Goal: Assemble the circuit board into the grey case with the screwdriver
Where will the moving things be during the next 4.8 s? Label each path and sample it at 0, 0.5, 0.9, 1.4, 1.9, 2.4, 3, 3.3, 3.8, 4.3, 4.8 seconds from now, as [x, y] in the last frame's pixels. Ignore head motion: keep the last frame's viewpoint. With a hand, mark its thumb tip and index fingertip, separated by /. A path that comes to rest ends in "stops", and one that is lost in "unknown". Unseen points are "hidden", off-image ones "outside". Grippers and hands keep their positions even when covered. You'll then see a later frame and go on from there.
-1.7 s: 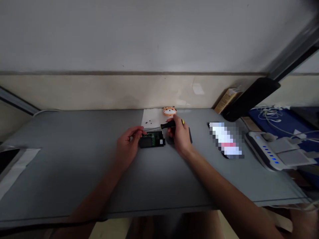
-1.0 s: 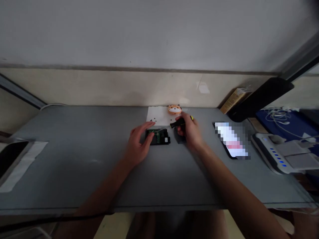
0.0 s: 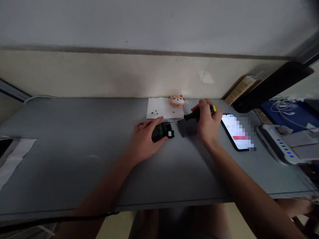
black and yellow screwdriver: [194, 115] [201, 113] [189, 102] [184, 111] [186, 110] [189, 110] [191, 108] [189, 110] [184, 113] stops
left hand: [163, 135]/[163, 118] [163, 135]/[164, 118] [165, 135]/[167, 122] [166, 136]/[166, 119] [166, 135]/[166, 118] [165, 136]/[167, 121] [166, 136]/[168, 121] [167, 136]/[168, 121] [167, 134]/[168, 120] [167, 136]/[166, 120] [166, 135]/[165, 128]
right hand: [200, 97]/[194, 111] [209, 99]/[200, 112] [192, 87]/[193, 101] [185, 99]/[186, 112] [189, 97]/[188, 110] [193, 96]/[192, 110] [195, 94]/[194, 108] [193, 94]/[193, 109] [183, 97]/[186, 111] [182, 99]/[187, 111] [180, 100]/[186, 112]

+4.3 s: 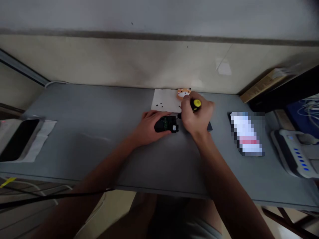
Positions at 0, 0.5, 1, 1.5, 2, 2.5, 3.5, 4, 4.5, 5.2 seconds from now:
black and yellow screwdriver: [185, 112] [186, 112] [184, 111] [186, 112] [185, 111] [188, 107] [190, 101] [195, 102] [194, 103] [197, 104]
left hand: [169, 131]/[170, 115] [169, 130]/[168, 122] [169, 129]/[169, 124] [168, 129]/[167, 124] [168, 129]/[169, 125] [168, 129]/[169, 124] [167, 128]/[168, 124] [167, 128]/[168, 124] [168, 129]/[169, 124] [172, 129]/[174, 124]
right hand: [187, 96]/[191, 110] [185, 98]/[189, 112] [181, 96]/[186, 110] [184, 97]/[186, 110] [180, 96]/[185, 109] [182, 85]/[177, 96] [203, 78]/[187, 93] [206, 72]/[194, 91] [194, 81]/[196, 96] [202, 85]/[198, 99]

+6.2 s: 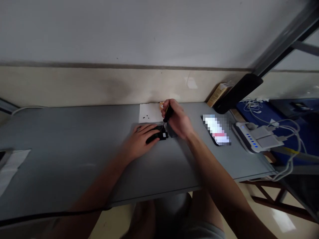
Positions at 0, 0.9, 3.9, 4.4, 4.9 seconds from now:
right hand: [172, 96]/[167, 107] [169, 100]/[173, 110] [176, 98]/[166, 110] [174, 98]/[166, 110] [173, 100]/[172, 112]

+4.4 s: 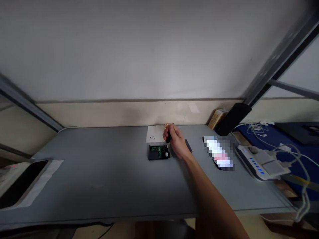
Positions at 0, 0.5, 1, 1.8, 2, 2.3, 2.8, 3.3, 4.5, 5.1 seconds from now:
black and yellow screwdriver: [168, 136] [170, 136] [171, 137] [171, 138] [170, 138] [175, 134] [178, 132] [170, 135] [163, 139] [163, 140]
right hand: [170, 124]/[167, 132] [170, 125]/[171, 133] [170, 126]/[172, 133] [170, 124]/[173, 133] [169, 126]/[170, 133] [179, 124]/[177, 130] [182, 124]/[179, 130] [176, 124]/[174, 131] [168, 127]/[167, 135] [168, 129]/[166, 136]

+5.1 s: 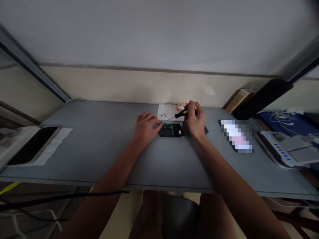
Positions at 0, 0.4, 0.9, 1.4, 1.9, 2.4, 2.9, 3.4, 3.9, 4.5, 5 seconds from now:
left hand: [161, 122]/[159, 125] [162, 123]/[159, 126] [163, 123]/[159, 127] [163, 124]/[160, 127] [158, 120]/[161, 117] [161, 124]/[164, 122] [161, 125]/[165, 124] [161, 124]/[164, 123] [157, 120]/[162, 118] [159, 121]/[164, 122] [161, 125]/[165, 124]
right hand: [191, 99]/[184, 110] [192, 99]/[186, 111] [193, 99]/[186, 111] [194, 99]/[186, 111] [196, 98]/[188, 110] [192, 100]/[187, 112] [193, 100]/[187, 110] [192, 101]/[187, 112] [191, 102]/[187, 112] [190, 103]/[187, 112] [185, 105]/[183, 113]

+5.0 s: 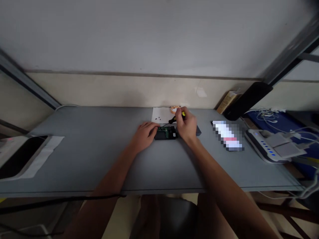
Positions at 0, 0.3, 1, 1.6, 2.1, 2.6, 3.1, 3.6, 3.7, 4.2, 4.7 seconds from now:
black and yellow screwdriver: [174, 119] [165, 113] [165, 110] [166, 109] [167, 111] [164, 113] [164, 113] [165, 112] [166, 112] stops
right hand: [178, 109]/[176, 116] [163, 101]/[165, 109] [161, 96]/[166, 105] [163, 90]/[167, 109] [165, 90]/[169, 106] [161, 91]/[165, 109] [161, 92]/[163, 108] [163, 91]/[167, 110] [164, 91]/[167, 110] [162, 94]/[168, 112] [165, 92]/[169, 110]

